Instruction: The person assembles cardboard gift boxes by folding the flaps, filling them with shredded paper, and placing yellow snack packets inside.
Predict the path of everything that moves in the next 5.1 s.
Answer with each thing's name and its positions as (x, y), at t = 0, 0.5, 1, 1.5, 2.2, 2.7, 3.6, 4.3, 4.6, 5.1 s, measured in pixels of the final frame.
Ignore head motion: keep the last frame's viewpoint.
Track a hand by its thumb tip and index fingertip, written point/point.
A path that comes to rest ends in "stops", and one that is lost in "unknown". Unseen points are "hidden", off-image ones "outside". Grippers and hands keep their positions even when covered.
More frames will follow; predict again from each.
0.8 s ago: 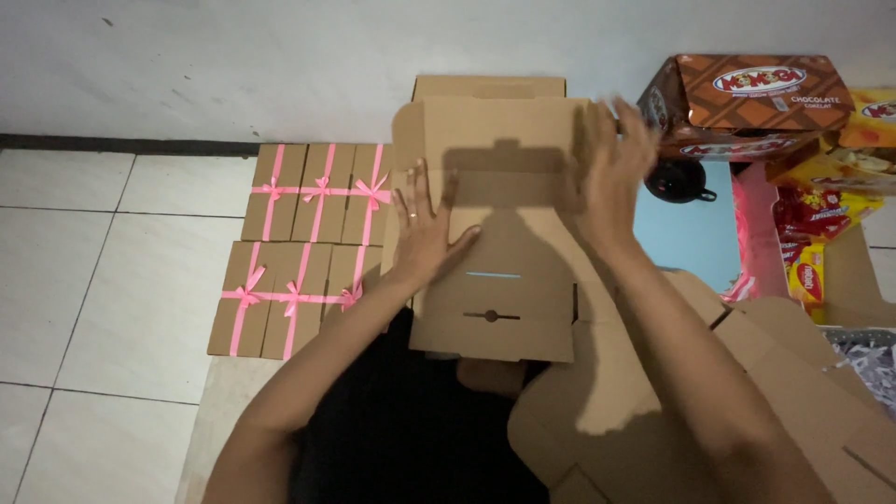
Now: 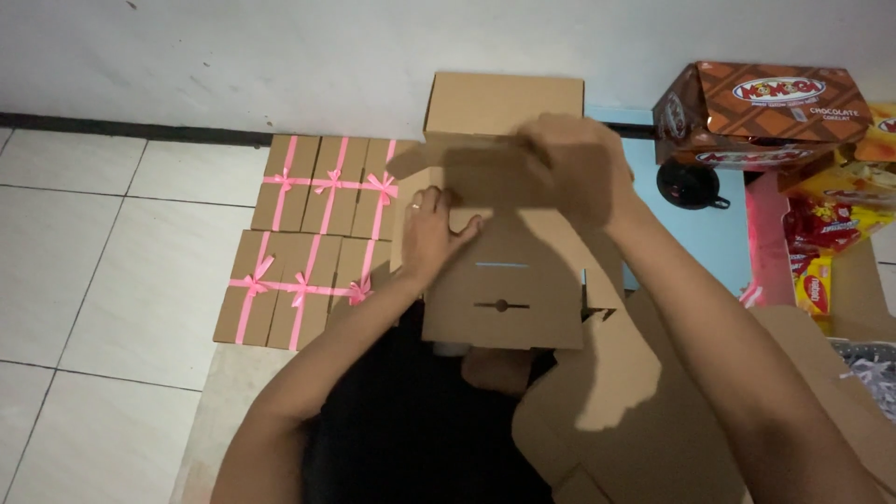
brown die-cut cardboard box blank: (504, 227) (503, 228) (504, 220) (505, 227) (515, 230) (521, 230) (522, 233) (523, 233) (513, 217) (499, 202)
left hand: (480, 218)/(453, 201) (462, 230)/(455, 231) (472, 218)/(459, 191) (395, 245)/(408, 203) (374, 286)/(410, 255) (524, 262)/(546, 214) (556, 240)/(585, 167) (533, 222)/(541, 176) (512, 225)/(526, 183) (486, 252)/(518, 245)
right hand: (511, 144)/(531, 147) (512, 247)/(519, 241) (578, 175)/(584, 157) (610, 290)/(605, 266) (623, 267)/(637, 230) (613, 225)/(633, 194) (617, 223)/(621, 197) (583, 294)/(576, 233) (587, 269)/(593, 240) (590, 247)/(593, 231)

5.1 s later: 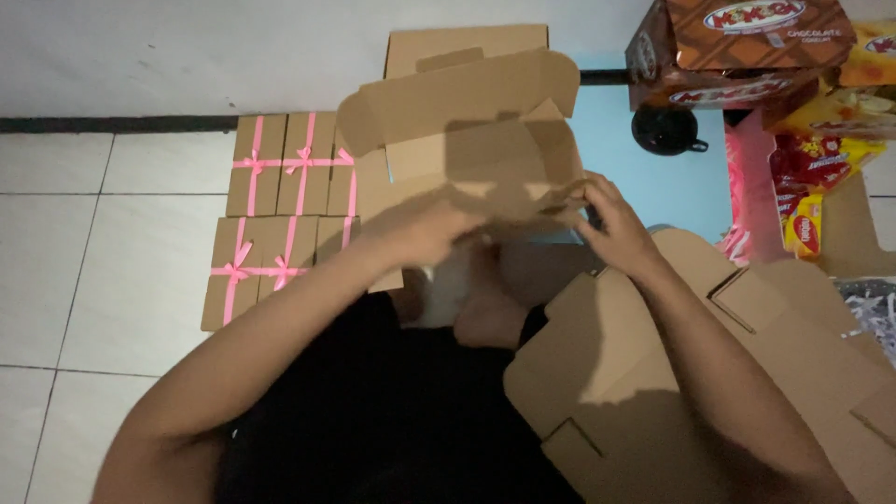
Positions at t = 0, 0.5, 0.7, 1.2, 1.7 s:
left hand: (460, 233)/(493, 222) (464, 234)/(482, 229) (473, 254)/(476, 246) (376, 211)/(358, 187) (410, 226)/(405, 219)
right hand: (569, 220)/(571, 202) (578, 210)/(584, 201) (560, 225)/(562, 221) stops

